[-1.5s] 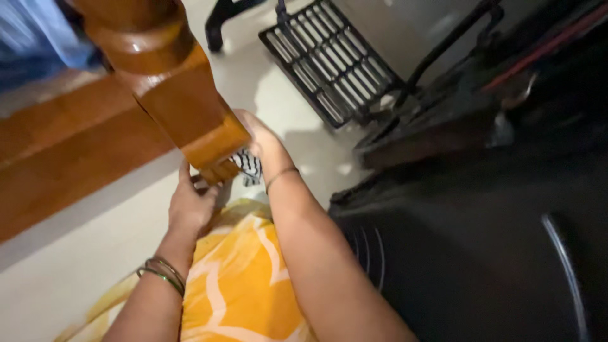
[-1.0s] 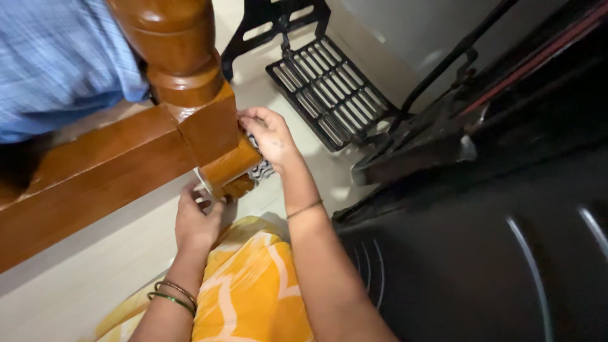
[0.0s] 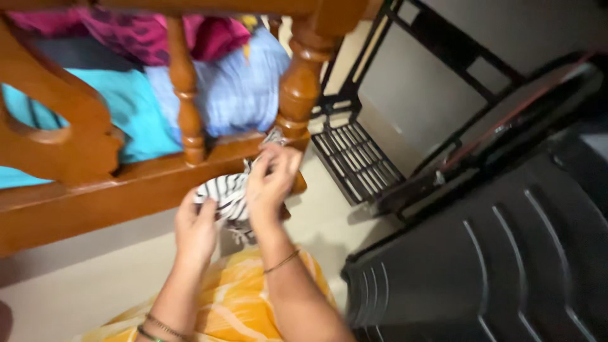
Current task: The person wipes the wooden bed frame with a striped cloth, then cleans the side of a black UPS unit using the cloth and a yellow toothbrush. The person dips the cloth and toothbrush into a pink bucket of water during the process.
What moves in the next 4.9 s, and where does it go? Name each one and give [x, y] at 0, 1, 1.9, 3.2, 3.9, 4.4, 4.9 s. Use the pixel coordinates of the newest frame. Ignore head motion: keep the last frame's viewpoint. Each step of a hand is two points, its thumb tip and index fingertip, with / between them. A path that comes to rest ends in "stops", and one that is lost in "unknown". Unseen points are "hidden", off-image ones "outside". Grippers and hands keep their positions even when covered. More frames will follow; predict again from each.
black-and-white striped cloth: [233, 197] [94, 244] outside outside outside outside outside
left hand: [211, 201]/[214, 191] [76, 250]/[81, 238] outside outside outside outside outside
right hand: [264, 154]/[265, 146] [117, 212]/[125, 198] outside outside outside outside outside

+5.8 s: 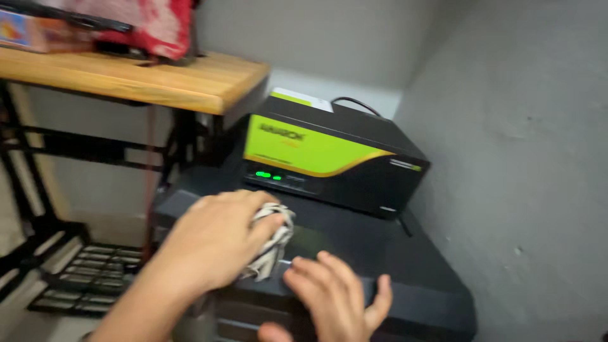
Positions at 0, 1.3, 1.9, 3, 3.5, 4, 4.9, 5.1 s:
black-and-white striped cloth: [273, 239] [377, 241] [368, 269] outside outside outside outside [272, 319]
left hand: [280, 218]/[270, 205] [432, 262]/[431, 261] [422, 311]/[439, 279] outside outside outside outside/[317, 339] [286, 330]/[293, 321]
right hand: [271, 311]/[296, 275] [408, 337]/[406, 327] outside/[433, 335] outside outside outside outside outside

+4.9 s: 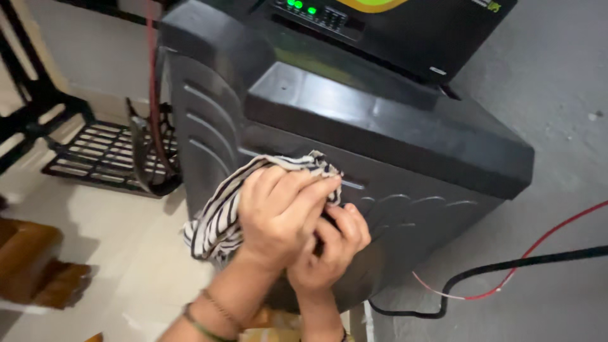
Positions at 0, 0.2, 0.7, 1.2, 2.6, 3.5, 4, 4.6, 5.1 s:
black-and-white striped cloth: [242, 199] [283, 160] [319, 207] [212, 171] [181, 182] [220, 184] [269, 206] [262, 231] [257, 244]
left hand: [325, 192]/[334, 177] [298, 175]/[307, 163] [340, 207]/[355, 184] [225, 142]/[232, 121] [176, 123]/[175, 109] [219, 186]/[225, 171] [289, 211]/[294, 199] [288, 236]/[294, 224] [261, 219]/[271, 209]
right hand: [307, 227]/[313, 216] [315, 228]/[317, 219] [337, 236]/[342, 229] [262, 209]/[271, 199] [241, 213]/[246, 203] [243, 226]/[247, 216] [305, 238]/[308, 227] [310, 230]/[313, 223] [279, 226]/[290, 211]

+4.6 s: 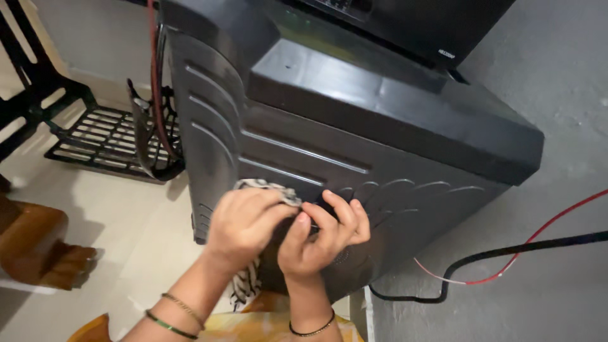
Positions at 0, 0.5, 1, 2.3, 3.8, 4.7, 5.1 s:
black-and-white striped cloth: [255, 214] [251, 227] [239, 225] [221, 183] outside outside [180, 340]
small pink bucket with handle: hidden hidden hidden hidden outside outside [175, 264]
yellow toothbrush: hidden hidden hidden hidden outside outside [158, 294]
left hand: [282, 219]/[287, 206] [255, 202]/[264, 192] [244, 196]/[252, 188] [226, 178]/[226, 168] unknown
right hand: [303, 213]/[307, 206] [273, 209]/[284, 193] [265, 208]/[276, 194] [258, 212]/[272, 203] outside outside [198, 275]/[195, 266]

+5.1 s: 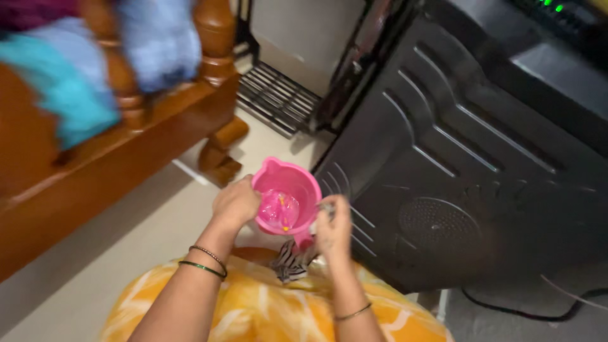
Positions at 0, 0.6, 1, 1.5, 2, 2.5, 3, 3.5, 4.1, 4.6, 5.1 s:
black-and-white striped cloth: [296, 255] [290, 209] [253, 219] [254, 223] [255, 222] [256, 220] [261, 221] [282, 258] [327, 236] stops
small pink bucket with handle: [284, 199] [273, 198] [273, 198] [273, 198] [272, 206] [271, 202] [280, 201] [289, 193] stops
yellow toothbrush: [284, 214] [279, 197] [282, 188] [285, 178] [295, 182] [290, 182] [300, 187] [301, 208] [381, 263] [412, 207] [423, 210]
left hand: [256, 192]/[252, 181] [279, 174]/[278, 174] [245, 196]/[254, 193] [248, 194]/[253, 194] [256, 200]/[246, 189] [257, 198]/[246, 187] [256, 190]/[243, 187] [298, 223]/[296, 223] [374, 273]/[374, 259] [408, 205]/[405, 202] [416, 210]/[410, 209]
right hand: [323, 210]/[322, 203] [293, 191]/[299, 178] [276, 196]/[271, 187] [283, 182]/[283, 178] [298, 180]/[301, 179] [293, 180]/[296, 179] [303, 186]/[305, 185] [292, 248]/[298, 237] [451, 232]/[447, 233] [455, 224]/[444, 226] [465, 225]/[456, 227]

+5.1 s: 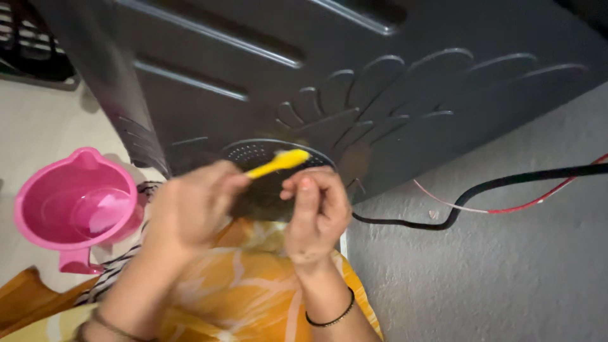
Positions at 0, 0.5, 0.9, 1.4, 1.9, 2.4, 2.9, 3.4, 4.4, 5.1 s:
yellow toothbrush: [251, 175] [230, 167] [219, 170] [197, 174] [243, 179] [231, 189] [212, 194] [208, 189] [193, 176] [191, 213]
left hand: [239, 180]/[235, 178] [220, 173]/[212, 172] [212, 178]/[204, 174] [178, 181]/[181, 178] [240, 178]/[232, 170] [228, 193]/[221, 187] [213, 192]/[207, 191] [198, 193]/[199, 191] [184, 185]/[184, 183] [191, 212]/[187, 208]
right hand: [305, 181]/[298, 185] [297, 163]/[344, 136] [300, 158]/[356, 136] [289, 160]/[351, 137] [315, 153]/[383, 140] [328, 168]/[386, 153] [325, 166]/[381, 151] [320, 170]/[375, 153] [320, 172]/[369, 152] [317, 169]/[370, 151]

